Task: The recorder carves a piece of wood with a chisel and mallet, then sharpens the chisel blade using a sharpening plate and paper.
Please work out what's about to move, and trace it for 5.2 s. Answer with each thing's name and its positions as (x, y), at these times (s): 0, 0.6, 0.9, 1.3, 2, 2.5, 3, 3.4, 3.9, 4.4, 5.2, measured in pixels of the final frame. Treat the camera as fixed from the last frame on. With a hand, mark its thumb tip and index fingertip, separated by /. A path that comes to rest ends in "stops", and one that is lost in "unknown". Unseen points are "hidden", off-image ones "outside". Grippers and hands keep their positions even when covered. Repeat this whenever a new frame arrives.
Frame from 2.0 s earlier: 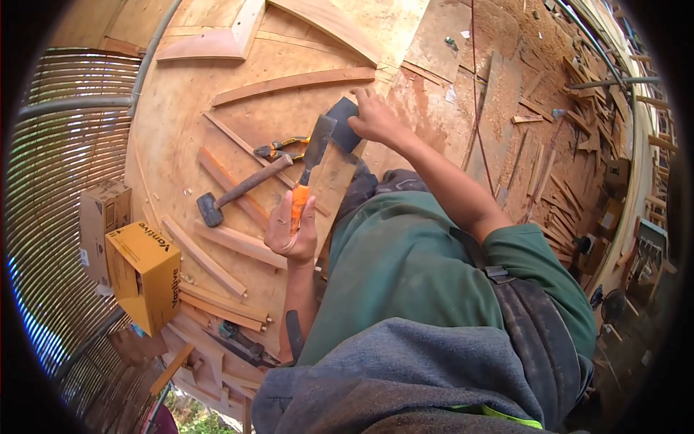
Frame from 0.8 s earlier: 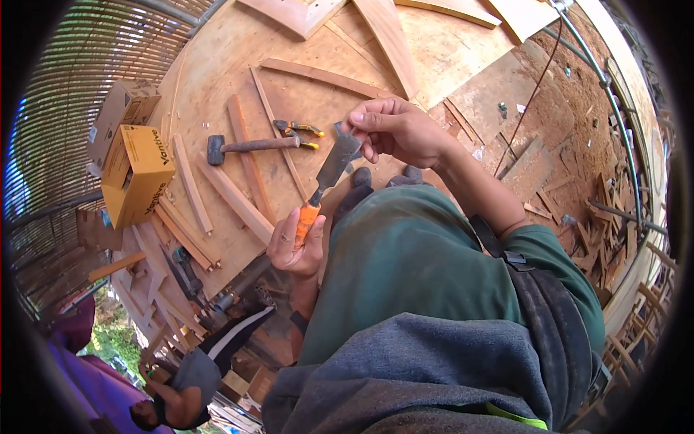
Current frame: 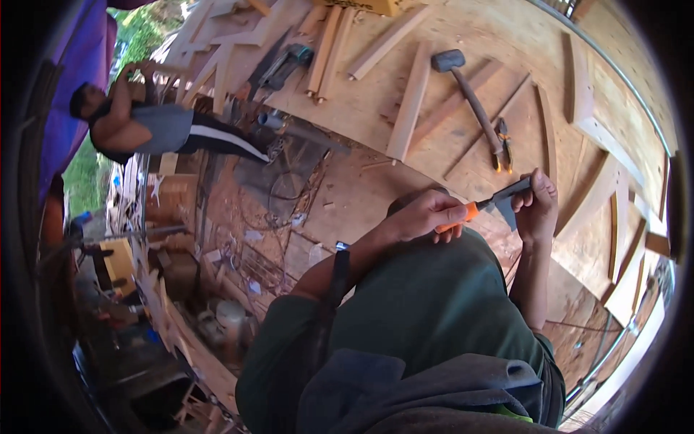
chisel with orange handle: (485, 204) (470, 178) (500, 175) (522, 230) (510, 220) (504, 217) (518, 202) (518, 201) (514, 208) (512, 206) (512, 212)
left hand: (460, 205)/(463, 217) (444, 175)/(452, 201) (481, 172)/(488, 204) (492, 207)/(509, 199) (501, 202)/(513, 189) (502, 198)/(516, 187) unknown
right hand: (539, 168)/(523, 180) (531, 151)/(513, 157) (524, 179)/(502, 161) (511, 238)/(525, 230) (500, 231)/(515, 214) (494, 227)/(511, 211) (499, 217)/(516, 206) (503, 211)/(518, 205) (498, 221)/(517, 207) (498, 221)/(516, 205) (504, 222)/(519, 206)

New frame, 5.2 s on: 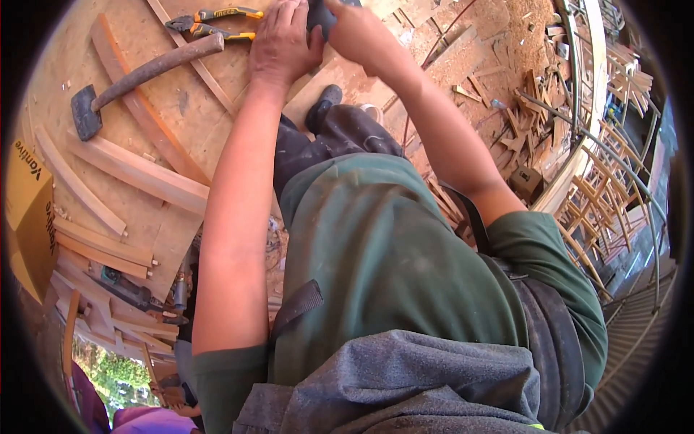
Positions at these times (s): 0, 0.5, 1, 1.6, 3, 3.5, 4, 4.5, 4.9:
chisel with orange handle: (332, 21) (338, 23) (344, 10) (346, 8) outside (338, 12) outside (338, 12) outside
right hand: (343, 41)/(327, 5) (345, 52)/(329, 16) (340, 22)/(337, 4) (343, 13)/outside (328, 5)/outside (335, 22)/(332, 6) (329, 6)/outside (335, 19)/(333, 4) (336, 8)/(334, 2)

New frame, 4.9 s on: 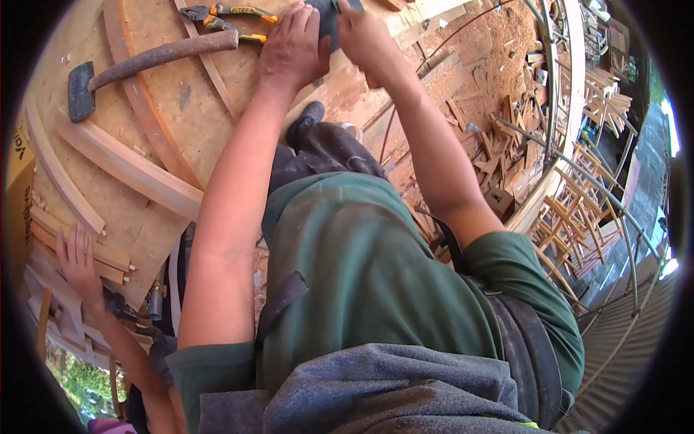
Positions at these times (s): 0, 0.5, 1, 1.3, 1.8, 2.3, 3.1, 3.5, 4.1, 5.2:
chisel with orange handle: (342, 7) (342, 34) (369, 75) (351, 48) (350, 53) (355, 43) (348, 36) (346, 60) (358, 60) (346, 61)

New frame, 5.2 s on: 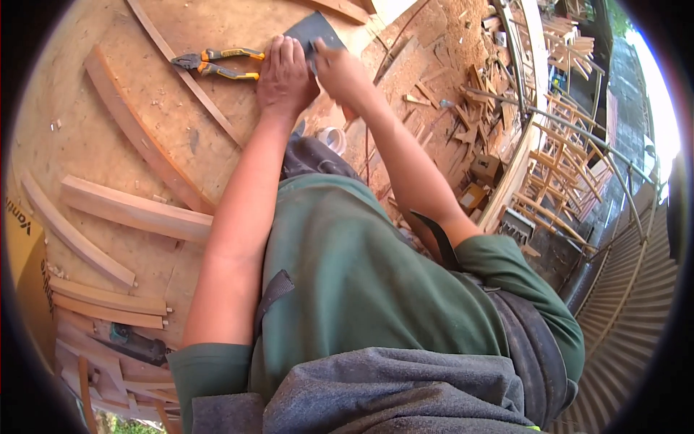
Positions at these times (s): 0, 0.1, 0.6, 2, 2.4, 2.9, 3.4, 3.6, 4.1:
chisel with orange handle: (327, 76) (331, 69) (325, 64) (327, 86) (324, 84) (323, 54) (330, 94) (364, 128) (437, 86)
left hand: (308, 63)/(294, 40) (309, 60)/(295, 37) (307, 62)/(294, 39) (307, 59)/(294, 38) (305, 60)/(292, 37) (304, 61)/(292, 39) (303, 61)/(291, 38) (297, 58)/(286, 37) (413, 69)/(397, 33)
right hand: (316, 53)/(315, 41) (318, 46)/(316, 36) (311, 42)/(312, 28) (316, 56)/(316, 40) (314, 56)/(314, 50) (314, 41)/(310, 42) (318, 76)/(324, 51) (356, 112)/(331, 101) (441, 59)/(410, 110)

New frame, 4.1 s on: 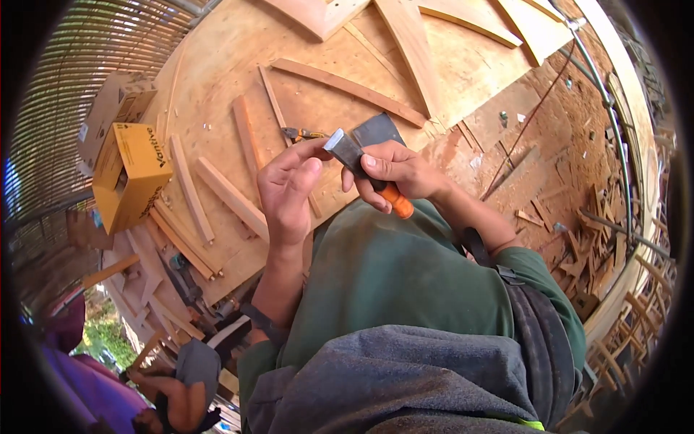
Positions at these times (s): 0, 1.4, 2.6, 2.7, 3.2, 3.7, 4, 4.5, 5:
chisel with orange handle: (369, 174) (300, 209) (332, 241) (336, 241) (340, 237) (352, 227) (358, 206) (353, 209) (355, 212)
left hand: (309, 160)/(326, 140) (258, 224)/(260, 209) (294, 248)/(358, 228) (311, 253)/(361, 228) (319, 252)/(366, 227) (324, 225)/(360, 198) (344, 213)/(342, 188) (336, 209)/(327, 197) (339, 212)/(333, 204)
right hand: (362, 153)/(348, 189) (289, 220)/(306, 218) (333, 238)/(350, 251) (337, 239)/(346, 250) (345, 238)/(333, 242) (356, 230)/(366, 245) (357, 220)/(366, 207) (366, 227)/(356, 189) (373, 227)/(362, 195)

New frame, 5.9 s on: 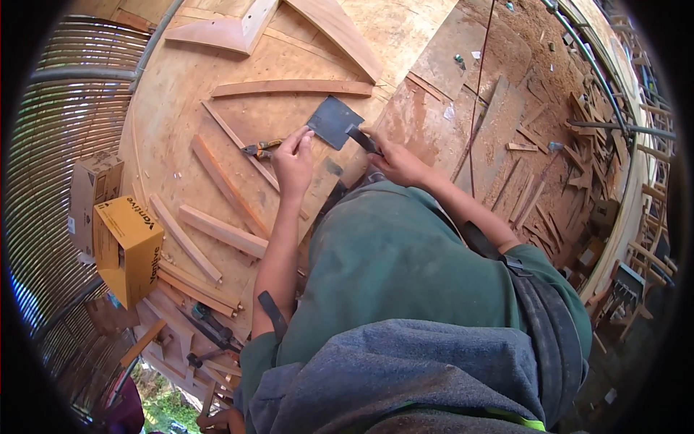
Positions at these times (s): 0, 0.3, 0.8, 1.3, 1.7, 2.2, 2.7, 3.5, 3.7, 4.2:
chisel with orange handle: (369, 144) (359, 141) (360, 154) (361, 144) (348, 159) (352, 152) (351, 147) (344, 147) (356, 131) (353, 142)
left hand: (308, 138)/(303, 129) (329, 143)/(313, 121) (339, 160)/(320, 133) (337, 162)/(314, 133) (338, 161)/(316, 132) (332, 153)/(315, 131) (335, 157)/(315, 131) stops
right hand: (370, 157)/(364, 137) (363, 153)/(364, 142) (366, 165)/(368, 152) (373, 169)/(357, 148) (362, 175)/(346, 157) (366, 165)/(354, 149) (362, 164)/(350, 147) (358, 161)/(347, 145) (362, 153)/(352, 137) (365, 160)/(352, 143)

